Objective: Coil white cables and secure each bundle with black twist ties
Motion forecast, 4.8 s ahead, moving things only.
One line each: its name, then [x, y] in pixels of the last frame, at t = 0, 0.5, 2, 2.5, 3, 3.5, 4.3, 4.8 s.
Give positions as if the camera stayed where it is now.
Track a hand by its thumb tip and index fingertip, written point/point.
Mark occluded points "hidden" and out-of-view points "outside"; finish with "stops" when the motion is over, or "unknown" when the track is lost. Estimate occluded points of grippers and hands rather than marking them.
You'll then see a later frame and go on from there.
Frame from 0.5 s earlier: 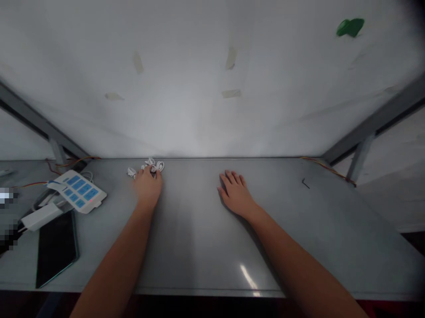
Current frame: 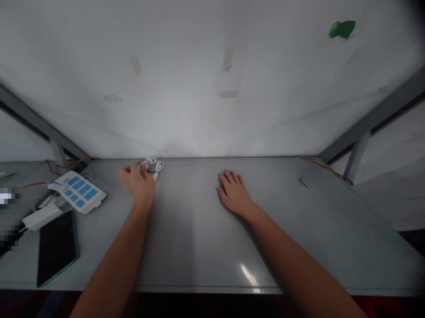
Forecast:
coiled white cable: [170, 177] [202, 189] [206, 188] [212, 195] [202, 200] [200, 197] [197, 195] [194, 189]
coiled white cable: [149, 163] [145, 175] stops
black twist tie: hidden hidden hidden hidden [208, 197] [207, 195] [207, 195] [200, 189]
left hand: [143, 166]/[141, 163] [198, 183]/[199, 184] [205, 194]/[204, 175] [209, 198]/[213, 190] [209, 204]/[207, 191] [206, 196]/[202, 190] [204, 199]/[202, 192] [200, 189]/[195, 184]
right hand: [219, 186]/[220, 175] [207, 191]/[204, 186] [213, 191]/[212, 194] [210, 189]/[212, 194] [210, 196]/[211, 203] [208, 196]/[208, 199] [208, 197]/[209, 199] [213, 189]/[215, 193]

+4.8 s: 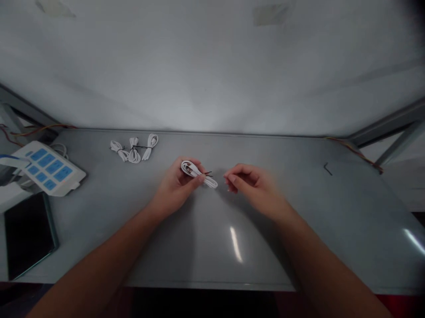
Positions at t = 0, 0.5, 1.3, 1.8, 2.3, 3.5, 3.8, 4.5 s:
coiled white cable: [199, 174] [208, 182] [221, 174] [207, 178] [204, 181] [206, 179] [203, 180] [178, 159]
black twist tie: [206, 174] [216, 184] [216, 183] [216, 183] [213, 183] [218, 182] [217, 179] [303, 201]
left hand: [207, 175]/[199, 167] [216, 188]/[215, 162] [219, 193]/[209, 155] [214, 180]/[212, 178] [211, 172]/[207, 176] [213, 173]/[206, 174] [210, 171]/[204, 176] [187, 154]/[187, 160]
right hand: [226, 176]/[226, 180] [215, 184]/[213, 185] [226, 174]/[224, 178] [219, 180]/[218, 186] [216, 180]/[214, 183] [216, 178]/[216, 179] [218, 181]/[217, 184] [288, 180]/[291, 182]

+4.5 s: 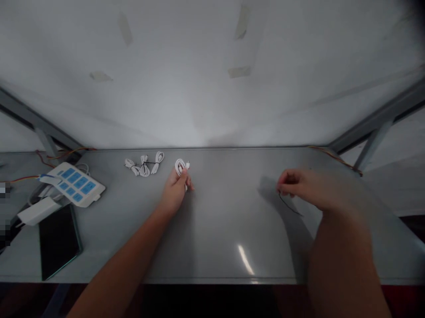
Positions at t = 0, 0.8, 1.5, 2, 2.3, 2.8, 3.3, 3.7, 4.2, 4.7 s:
coiled white cable: [182, 170] [230, 165] [262, 161] stops
coiled white cable: [157, 163] [157, 163] [196, 171] [207, 181] [210, 181] [205, 182] [199, 184] [191, 174] [198, 178] [194, 178]
black twist tie: [155, 163] [178, 166] [201, 171] [209, 182] [214, 181] [213, 182] [217, 179] [232, 176] [207, 179] [203, 181]
left hand: [189, 167]/[189, 172] [164, 166]/[157, 160] [197, 170]/[201, 171] [209, 179]/[212, 177] [201, 175]/[201, 167] [208, 179]/[209, 181] [202, 182]/[203, 184] [204, 175]/[196, 185] [209, 181]/[206, 187] [209, 182]/[202, 189]

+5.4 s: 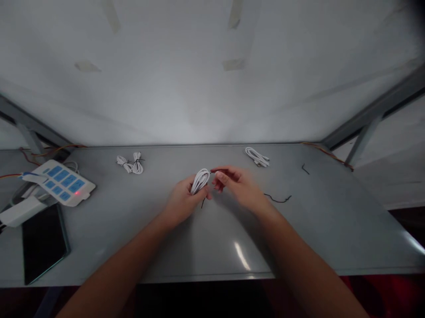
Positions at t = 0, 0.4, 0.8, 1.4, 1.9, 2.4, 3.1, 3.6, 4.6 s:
coiled white cable: [200, 181] [203, 183] [201, 185] [201, 179] [241, 158] [248, 159] stops
coiled white cable: [137, 163] [137, 163] [137, 163] [137, 163] [137, 163] [182, 166] [200, 186] [208, 179] [194, 182]
black twist tie: [203, 201] [213, 183] [214, 188] [273, 206] stops
black twist tie: [138, 161] [138, 161] [138, 161] [138, 161] hidden hidden [205, 184] [210, 174] [201, 179]
left hand: [207, 187]/[207, 194] [211, 189]/[205, 200] [206, 191]/[197, 199] [205, 186]/[205, 187] [154, 164]/[141, 157] [183, 166]/[181, 163] [203, 176]/[201, 166] [206, 182]/[208, 200] [197, 172]/[199, 180]
right hand: [214, 173]/[211, 174] [214, 177]/[214, 182] [223, 187]/[224, 193] [239, 171]/[241, 166] [239, 160]/[239, 155] [214, 173]/[211, 169] [210, 184]/[204, 189] [214, 177]/[212, 182] [211, 186]/[201, 188]

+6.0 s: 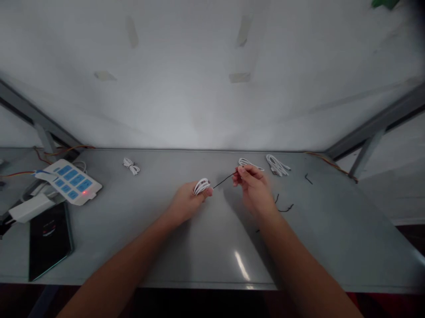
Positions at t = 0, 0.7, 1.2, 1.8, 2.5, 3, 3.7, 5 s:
coiled white cable: [202, 186] [203, 189] [201, 186] [209, 191] [247, 165] stops
coiled white cable: [131, 166] [131, 166] [131, 166] [131, 166] [180, 168] [211, 183] [212, 189] [207, 185]
black twist tie: [225, 179] [224, 215] [218, 200] [266, 208] stops
black twist tie: [131, 166] [131, 166] [131, 166] [131, 166] hidden hidden [213, 186] [211, 185]
left hand: [210, 190]/[205, 198] [211, 192]/[204, 200] [211, 189]/[206, 196] [211, 194]/[208, 183] [182, 174]/[184, 169] [211, 196]/[218, 178] [206, 192]/[218, 188] [211, 185]/[209, 183]
right hand: [239, 167]/[240, 171] [235, 197]/[231, 204] [218, 206]/[220, 212] [207, 193]/[204, 185] [233, 177]/[231, 175] [212, 186]/[212, 187] [214, 190]/[213, 195] [214, 189]/[211, 192]

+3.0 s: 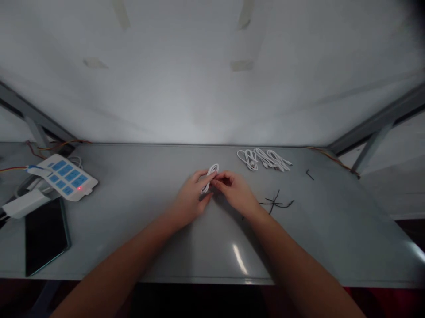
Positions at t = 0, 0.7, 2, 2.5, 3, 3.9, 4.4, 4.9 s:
coiled white cable: [210, 178] [211, 185] [206, 180] [209, 191] [192, 180] [191, 180] [170, 172] [197, 187]
black twist tie: hidden [212, 182] [211, 181] [213, 181] [209, 176] [204, 178] [188, 170] [212, 202]
left hand: [210, 191]/[218, 174] [205, 187]/[218, 183] [210, 181]/[208, 178] [209, 177]/[213, 187] [205, 180]/[205, 182] [205, 179]/[202, 188] [190, 167]/[187, 175] [212, 189]/[208, 197]
right hand: [211, 181]/[212, 182] [213, 186]/[212, 190] [213, 184]/[211, 188] [214, 178]/[219, 181] [219, 177]/[221, 179] [212, 186]/[210, 190] [224, 176]/[223, 181] [209, 191]/[205, 188]

